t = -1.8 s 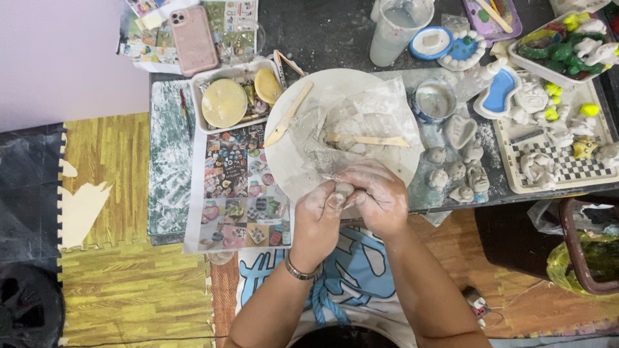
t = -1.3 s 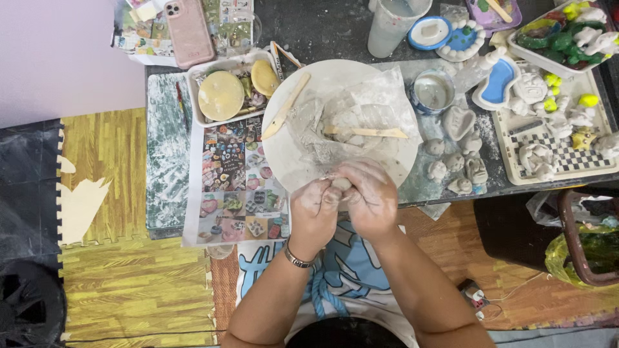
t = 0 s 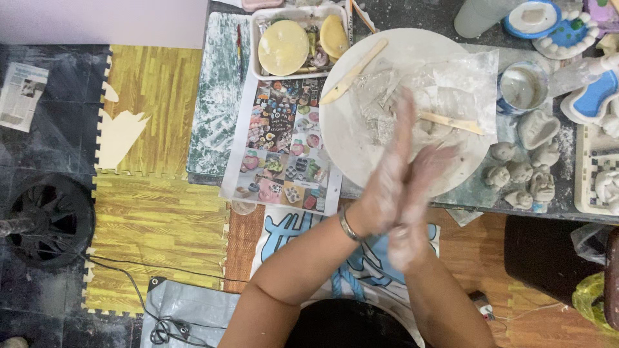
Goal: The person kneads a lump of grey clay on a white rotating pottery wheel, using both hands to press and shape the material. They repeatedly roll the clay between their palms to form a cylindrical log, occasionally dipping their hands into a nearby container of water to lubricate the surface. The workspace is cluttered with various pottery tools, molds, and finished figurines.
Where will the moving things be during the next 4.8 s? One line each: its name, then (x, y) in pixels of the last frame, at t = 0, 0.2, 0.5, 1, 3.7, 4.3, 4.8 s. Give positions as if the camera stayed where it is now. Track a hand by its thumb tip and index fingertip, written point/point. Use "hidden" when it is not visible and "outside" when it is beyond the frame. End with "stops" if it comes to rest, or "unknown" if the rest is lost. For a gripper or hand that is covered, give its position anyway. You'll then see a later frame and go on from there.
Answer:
small grey clay ball: hidden hidden (424, 217) (419, 216) hidden hidden (421, 132)
left hand: (396, 195)/(407, 112) (417, 252)/(429, 144) (415, 225)/(424, 134) (407, 200)/(406, 147) (402, 159)/(417, 158) (321, 122)/(356, 119) (369, 113)/(363, 85)
right hand: (413, 209)/(434, 150) (457, 192)/(460, 132) (425, 226)/(460, 164) (430, 247)/(473, 175) unknown

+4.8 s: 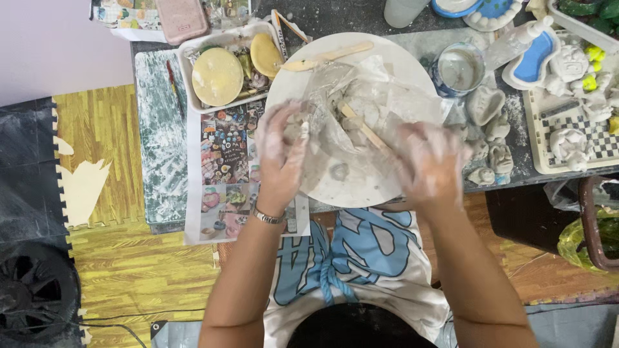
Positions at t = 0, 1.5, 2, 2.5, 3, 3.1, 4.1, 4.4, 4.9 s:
wooden modelling tool: (368, 130) (368, 130) (368, 130) (357, 129) (385, 102) (373, 114) (356, 108) (353, 116) (355, 111)
left hand: (306, 133)/(295, 106) (342, 148)/(315, 82) (340, 148)/(314, 82) (337, 141)/(320, 83) (340, 147)/(320, 87) (340, 148)/(320, 86) (342, 150)/(323, 87) (343, 147)/(324, 85) (345, 139)/(328, 80)
right hand: (379, 164)/(388, 138) (403, 105)/(414, 103) (473, 112)/(477, 102) (350, 148)/(363, 119) (376, 116)/(372, 94) (365, 116)/(361, 103) (406, 73)/(392, 120) (391, 80)/(387, 120) (388, 73)/(395, 112)

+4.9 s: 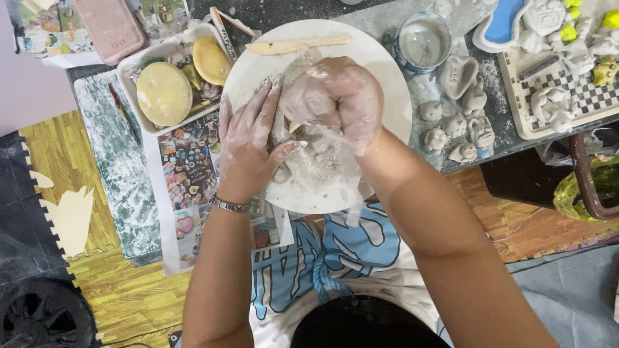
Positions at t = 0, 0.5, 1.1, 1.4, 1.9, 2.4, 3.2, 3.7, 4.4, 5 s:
wooden modelling tool: (296, 126) hidden hidden hidden hidden hidden hidden hidden (296, 110) (301, 102)
left hand: (303, 145)/(273, 85) (300, 146)/(273, 86) (285, 133)/(273, 89) (286, 133)/(270, 83) (301, 140)/(271, 84) stops
right hand: (320, 82)/(343, 118) (307, 109)/(310, 124) (269, 177)/(284, 172) (278, 182)/(291, 176) (303, 115)/(302, 110) (313, 105)/(309, 118) (312, 71)/(335, 105) (303, 80)/(309, 103) (354, 15)/(349, 85) (349, 8)/(356, 71)

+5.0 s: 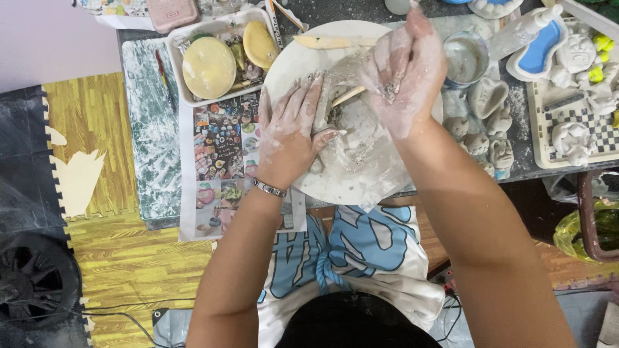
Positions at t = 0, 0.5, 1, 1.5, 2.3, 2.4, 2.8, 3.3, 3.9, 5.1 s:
wooden modelling tool: (354, 93) (343, 96) hidden hidden (344, 103) (341, 101) (342, 97) (344, 93) (345, 88) (354, 89)
left hand: (338, 135)/(316, 80) (338, 133)/(315, 78) (338, 133)/(316, 80) (324, 139)/(320, 88) (338, 134)/(319, 81) (336, 135)/(319, 82) (318, 131)/(317, 91) (323, 126)/(320, 88) (334, 129)/(319, 80) (333, 127)/(317, 75)
right hand: (420, 11)/(412, 71) (386, 27)/(386, 70) (351, 54)/(353, 59) (319, 120)/(323, 117) (386, 55)/(380, 88) (372, 46)/(362, 68) (302, 106)/(303, 107) (315, 100)/(312, 98) (380, 11)/(375, 44) (409, 38)/(393, 66)

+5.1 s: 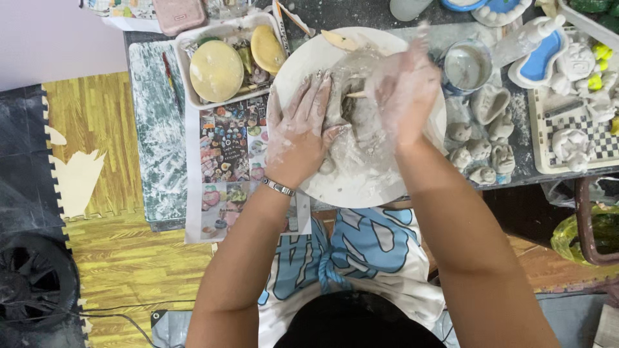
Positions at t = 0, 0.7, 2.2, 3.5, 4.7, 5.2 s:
wooden modelling tool: (360, 94) (348, 104) hidden (356, 122) hidden (351, 93)
left hand: (339, 131)/(325, 80) (334, 130)/(328, 79) (319, 129)/(330, 79) (326, 125)/(334, 80) (335, 131)/(334, 84) (340, 128)/(330, 84)
right hand: (415, 45)/(399, 72) (384, 70)/(386, 85) (348, 161)/(357, 161) (392, 126)/(381, 132) (381, 44)/(385, 75) (349, 6)/(355, 49)

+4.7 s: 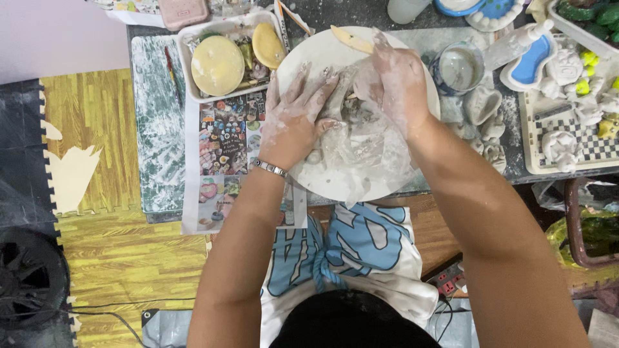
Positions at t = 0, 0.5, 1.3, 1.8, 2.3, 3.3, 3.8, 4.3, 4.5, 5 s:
wooden modelling tool: hidden (352, 86) (350, 77) (353, 75) (352, 72) (352, 72) (364, 87) (424, 94) (416, 117) (398, 112)
clear plastic bag of grey clay: (362, 118) (362, 118) (362, 118) (362, 118) (362, 118) (362, 118) (362, 118) (362, 118) (379, 106) (387, 103)
left hand: (335, 124)/(334, 78) (340, 122)/(331, 78) (340, 117)/(332, 74) (340, 116)/(333, 70) (341, 114)/(335, 68) (339, 116)/(335, 71) (338, 119)/(339, 74) (351, 130)/(329, 81) (357, 135)/(362, 92) (361, 121)/(354, 116)
right hand: (381, 39)/(384, 69) (351, 1)/(356, 43) outside/(349, 21) outside/(351, 18) outside/(350, 18) outside/(340, 13) outside/(364, 27) (538, 56)/(475, 113) (479, 127)/(438, 141) (409, 151)/(409, 132)

